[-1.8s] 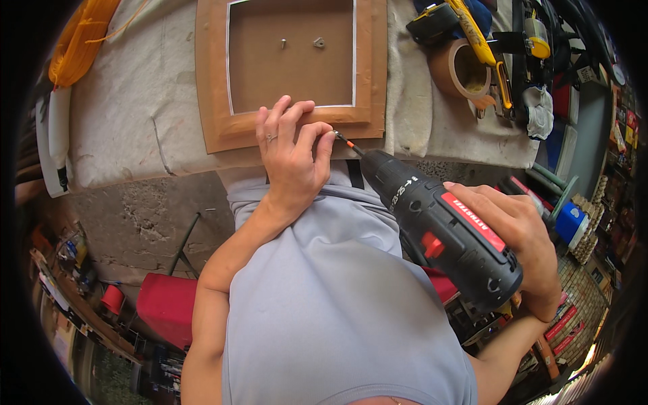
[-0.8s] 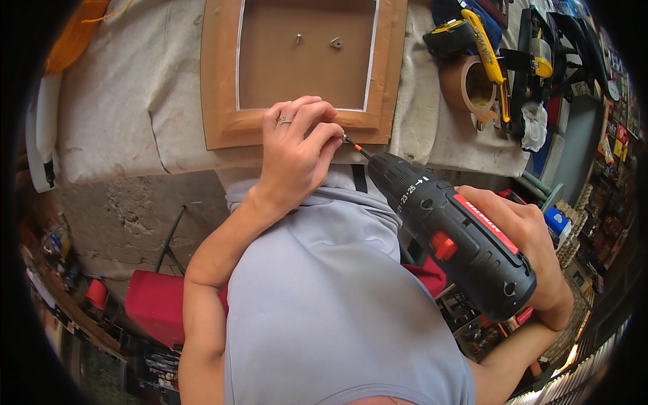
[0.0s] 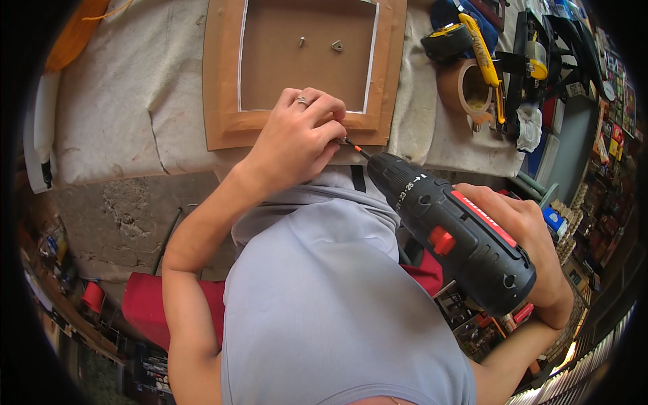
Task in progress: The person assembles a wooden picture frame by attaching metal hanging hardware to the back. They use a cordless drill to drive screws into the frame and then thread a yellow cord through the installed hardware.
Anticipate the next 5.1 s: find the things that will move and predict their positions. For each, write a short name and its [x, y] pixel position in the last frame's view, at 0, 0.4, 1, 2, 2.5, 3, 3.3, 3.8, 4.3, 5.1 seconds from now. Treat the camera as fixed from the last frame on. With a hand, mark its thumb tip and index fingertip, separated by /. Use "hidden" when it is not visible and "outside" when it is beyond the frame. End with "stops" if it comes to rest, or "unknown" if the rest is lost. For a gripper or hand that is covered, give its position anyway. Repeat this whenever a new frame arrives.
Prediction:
black and red cordless drill: [455, 228] [451, 225] [449, 220] [442, 224] [446, 226] [450, 235] [448, 241] [445, 242] [439, 242] [438, 239]
metal ring hanger with screw: [342, 140] [338, 137] hidden [329, 138] [328, 137] [326, 132] [332, 132] stops
left hand: [333, 145]/[336, 138] [333, 140]/[327, 139] [340, 130]/[335, 126] [315, 138]/[324, 126] [318, 140]/[323, 123] [318, 136]/[322, 123] [325, 136]/[327, 121] [323, 138]/[325, 125] [326, 140]/[324, 133] [329, 136]/[323, 133]
right hand: [458, 262]/[455, 195] [456, 261]/[453, 193] [454, 269]/[449, 189] [444, 254]/[443, 203] [446, 256]/[446, 203] [449, 262]/[451, 216] [444, 263]/[449, 223] [443, 264]/[448, 223] [442, 261]/[446, 218] [440, 261]/[444, 217]

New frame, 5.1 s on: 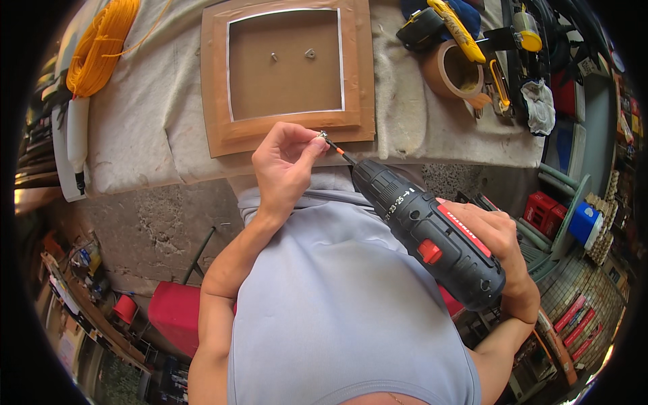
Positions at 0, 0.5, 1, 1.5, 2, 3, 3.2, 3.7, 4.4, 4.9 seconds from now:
black and red cordless drill: [433, 231] [434, 229] [433, 230] [432, 230] [431, 229] [416, 236] [415, 235] [412, 233] [414, 230] [414, 228]
metal ring hanger with screw: [323, 135] [319, 134] [321, 136] [319, 136] [321, 136] [322, 159] stops
left hand: [319, 139]/[313, 137] [316, 139]/[307, 139] [316, 140]/[308, 140] [314, 139]/[306, 134] [317, 140]/[305, 137] [317, 160]/[309, 163] [317, 161]/[306, 163] [313, 159]/[304, 159] [313, 159]/[304, 156] [314, 159]/[302, 152]
right hand: [439, 256]/[438, 205] [439, 256]/[438, 206] [439, 256]/[436, 205] [438, 256]/[437, 205] [437, 253]/[435, 203] [430, 260]/[418, 209] [430, 260]/[417, 208] [428, 259]/[415, 205] [430, 261]/[416, 197] [432, 260]/[417, 194]

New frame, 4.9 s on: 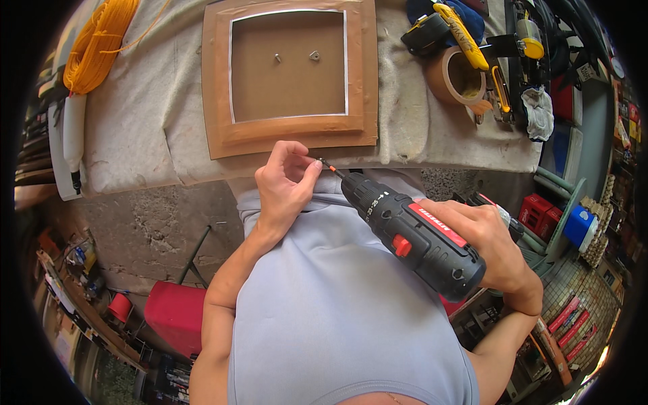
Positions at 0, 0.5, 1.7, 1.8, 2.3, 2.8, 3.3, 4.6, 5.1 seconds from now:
black and red cordless drill: [416, 233] [416, 230] [415, 224] [415, 223] [412, 222] [411, 221] [408, 223] [401, 218] [402, 230]
left hand: [315, 162]/[304, 154] [317, 163]/[308, 157] [317, 161]/[310, 160] [316, 161]/[311, 161] [313, 160]/[309, 160] [310, 158]/[309, 152] [307, 160]/[307, 153] [313, 165]/[307, 165] [314, 163]/[309, 166]
right hand: [433, 264]/[419, 200] [432, 262]/[420, 196] [429, 248]/[417, 192] [430, 245]/[416, 193] [429, 248]/[413, 186] [430, 249]/[412, 188] [430, 248]/[410, 185] [422, 262]/[402, 186] [430, 274]/[401, 190]

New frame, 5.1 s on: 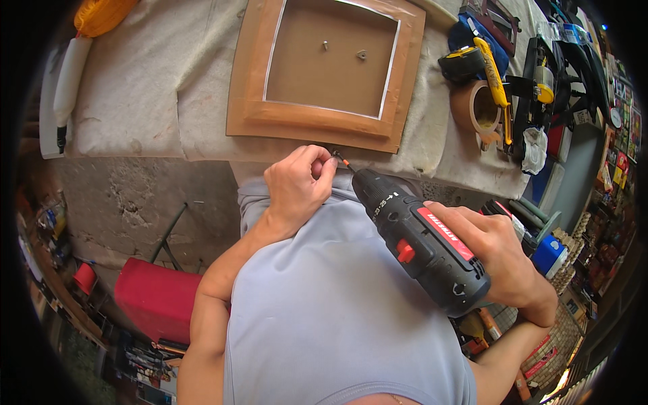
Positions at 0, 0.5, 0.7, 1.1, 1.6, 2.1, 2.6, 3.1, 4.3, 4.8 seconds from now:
black and red cordless drill: [422, 238] [423, 246] [429, 245] [452, 241] [453, 240] [449, 234] [452, 225] [456, 213] [463, 213] [452, 222]
metal ring hanger with screw: [335, 154] [334, 161] [339, 161] [346, 138] [341, 134] hidden hidden hidden [340, 143] [342, 140]
left hand: [331, 160]/[325, 162] [333, 167]/[328, 167] [335, 166]/[331, 166] [341, 143]/[343, 130] [339, 140]/[340, 130] [340, 144]/[343, 140] [344, 145]/[341, 141] [345, 141]/[343, 139] [332, 146]/[335, 143] [335, 142]/[333, 138]
right hand: [439, 279]/[428, 203] [438, 282]/[428, 214] [441, 283]/[437, 216] [454, 269]/[455, 217] [456, 265]/[458, 214] [455, 267]/[458, 213] [457, 244]/[453, 209] [457, 239]/[458, 206] [445, 245]/[460, 202] [446, 253]/[451, 208]

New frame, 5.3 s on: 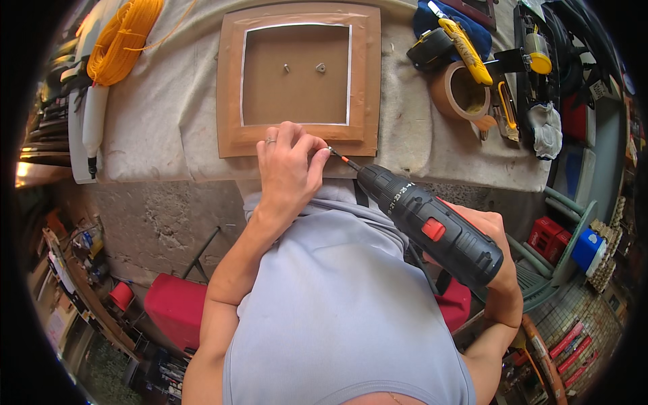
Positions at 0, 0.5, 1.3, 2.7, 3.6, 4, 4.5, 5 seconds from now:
black and red cordless drill: [433, 224] [421, 229] [377, 202] [344, 214] [470, 205] [433, 150] [408, 132] [398, 141]
left hand: [325, 152]/[321, 150] [327, 152]/[322, 149] [329, 141]/[329, 137] [329, 147]/[327, 146] [301, 162]/[305, 122] [309, 70]/[320, 54] [314, 69]/[314, 68] [315, 72]/[315, 69]
right hand: [435, 256]/[431, 208] [443, 255]/[431, 189] [413, 249]/[412, 184] [393, 257]/[391, 182] [476, 204]/[494, 157] [432, 156]/[453, 121] [428, 153]/[418, 106] [418, 153]/[413, 98]

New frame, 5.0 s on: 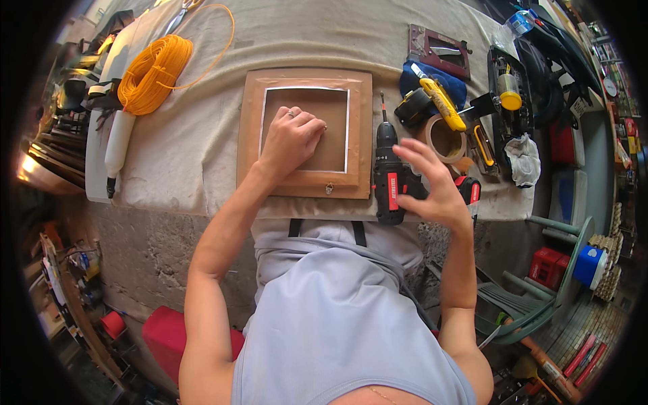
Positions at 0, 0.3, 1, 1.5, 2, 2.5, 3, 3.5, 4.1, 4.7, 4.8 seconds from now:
metal ring hanger: [325, 129] [327, 126] [314, 136] [289, 129] [291, 129] [293, 130] [294, 129] [290, 128] [294, 132] stops
left hand: [320, 130]/[321, 128] [325, 132]/[321, 126] [312, 140]/[312, 131] [287, 132]/[289, 122] [289, 132]/[288, 125] [290, 133]/[288, 125] [290, 133]/[288, 127] [290, 132]/[288, 127] [294, 133]/[293, 129] stops
right hand: [406, 195]/[399, 150] [331, 137]/[330, 125] [319, 141]/[313, 133] [316, 126]/[315, 118] [306, 132]/[299, 127] [305, 132]/[304, 126] [304, 132]/[305, 128] [299, 131]/[302, 126] [299, 133]/[300, 127] stops

